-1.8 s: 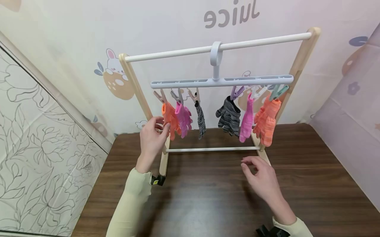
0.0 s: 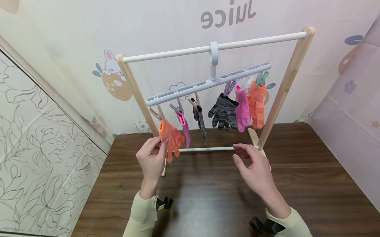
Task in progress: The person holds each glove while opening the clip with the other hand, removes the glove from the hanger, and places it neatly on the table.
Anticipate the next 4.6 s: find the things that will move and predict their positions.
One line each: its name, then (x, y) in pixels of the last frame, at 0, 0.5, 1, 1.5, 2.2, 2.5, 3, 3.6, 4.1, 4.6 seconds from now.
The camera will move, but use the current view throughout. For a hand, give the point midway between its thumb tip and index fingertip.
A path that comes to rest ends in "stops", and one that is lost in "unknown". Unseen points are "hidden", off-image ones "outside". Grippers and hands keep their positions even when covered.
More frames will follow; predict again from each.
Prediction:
orange knit glove: (171, 138) (173, 140) (176, 143) (178, 145) (181, 146) (181, 148) (181, 149) (183, 149) (184, 142) (183, 142)
left hand: (171, 138) (175, 143) (177, 148) (182, 149) (186, 152) (186, 153) (188, 154) (191, 155) (192, 157) (191, 158)
right hand: (241, 151) (234, 148) (223, 146) (211, 143) (196, 139) (192, 139) (187, 136) (182, 134) (180, 130) (178, 130)

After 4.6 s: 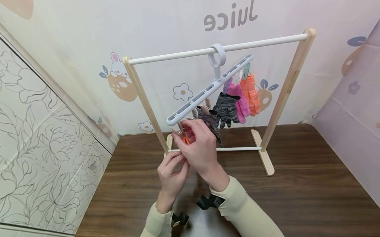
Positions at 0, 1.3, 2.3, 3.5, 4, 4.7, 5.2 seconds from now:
orange knit glove: (186, 141) (184, 156) (180, 159) (178, 161) (172, 163) (168, 167) (164, 173)
pale blue clip hanger: (216, 84) (218, 85) (218, 85) (219, 85) (226, 84) stops
left hand: (194, 157) (184, 155) (177, 158) (173, 157) (168, 161) (164, 164) (160, 167)
right hand: (182, 129) (184, 130) (185, 131) (190, 132) (192, 131) stops

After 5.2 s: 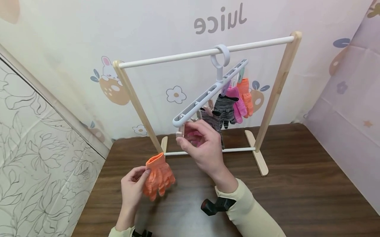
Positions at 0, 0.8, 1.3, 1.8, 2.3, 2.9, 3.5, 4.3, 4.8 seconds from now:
orange knit glove: (158, 176) (157, 183) (153, 186) (147, 187) (146, 188) (136, 190) stops
left hand: (154, 170) (155, 174) (151, 174) (147, 173) (147, 174) (147, 169) (157, 161) (175, 145) (181, 136)
right hand: (186, 132) (186, 133) (186, 134) (187, 134) (189, 134) (191, 135) (193, 135) (201, 134) (211, 134)

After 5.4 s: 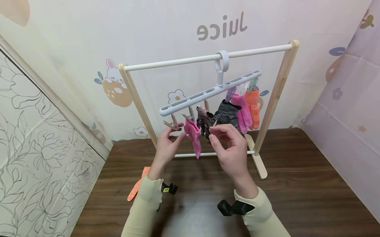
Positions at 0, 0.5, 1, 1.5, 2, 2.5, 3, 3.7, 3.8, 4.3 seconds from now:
pink knit glove: (194, 136) (193, 136) (193, 138) (193, 141) (194, 145) (196, 147) (199, 149) (202, 151) stops
left hand: (190, 129) (193, 126) (193, 126) (192, 131) (192, 135) (194, 137) (195, 139) (198, 140) stops
right hand: (216, 133) (217, 132) (216, 132) (215, 130) (214, 130) (212, 129) (207, 127) (205, 123) (205, 122) (204, 119)

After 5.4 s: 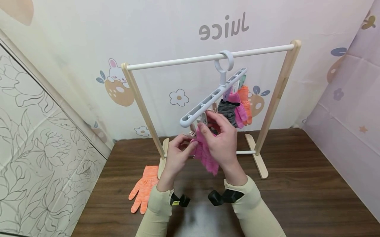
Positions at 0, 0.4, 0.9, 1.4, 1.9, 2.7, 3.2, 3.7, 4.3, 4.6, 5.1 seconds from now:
pink knit glove: (205, 152) (203, 152) (202, 152) (202, 153) (201, 153) (202, 154) (203, 155) (200, 156) (197, 159) (197, 161) (194, 164)
pale blue clip hanger: (222, 89) (222, 89) (222, 89) (222, 89) (222, 89) (221, 91) (222, 91) (222, 90) (225, 90) (226, 89) (230, 89)
left hand: (203, 141) (200, 140) (200, 141) (201, 141) (199, 142) (201, 144) (201, 145) (198, 146) (196, 150) (196, 153) (194, 156)
right hand: (208, 118) (208, 117) (208, 117) (209, 117) (209, 117) (213, 117) (214, 117) stops

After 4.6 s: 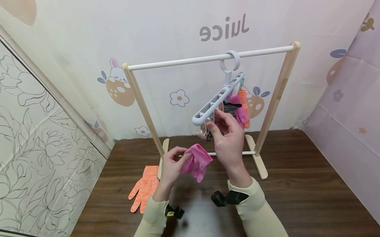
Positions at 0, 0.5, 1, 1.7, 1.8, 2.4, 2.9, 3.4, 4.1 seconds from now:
pink knit glove: (197, 161) (194, 164) (191, 165) (187, 168) (186, 169) (183, 171) (181, 174) (177, 175) (176, 178)
left hand: (196, 153) (194, 155) (192, 157) (186, 160) (186, 161) (182, 164) (180, 166) (176, 167) (175, 171)

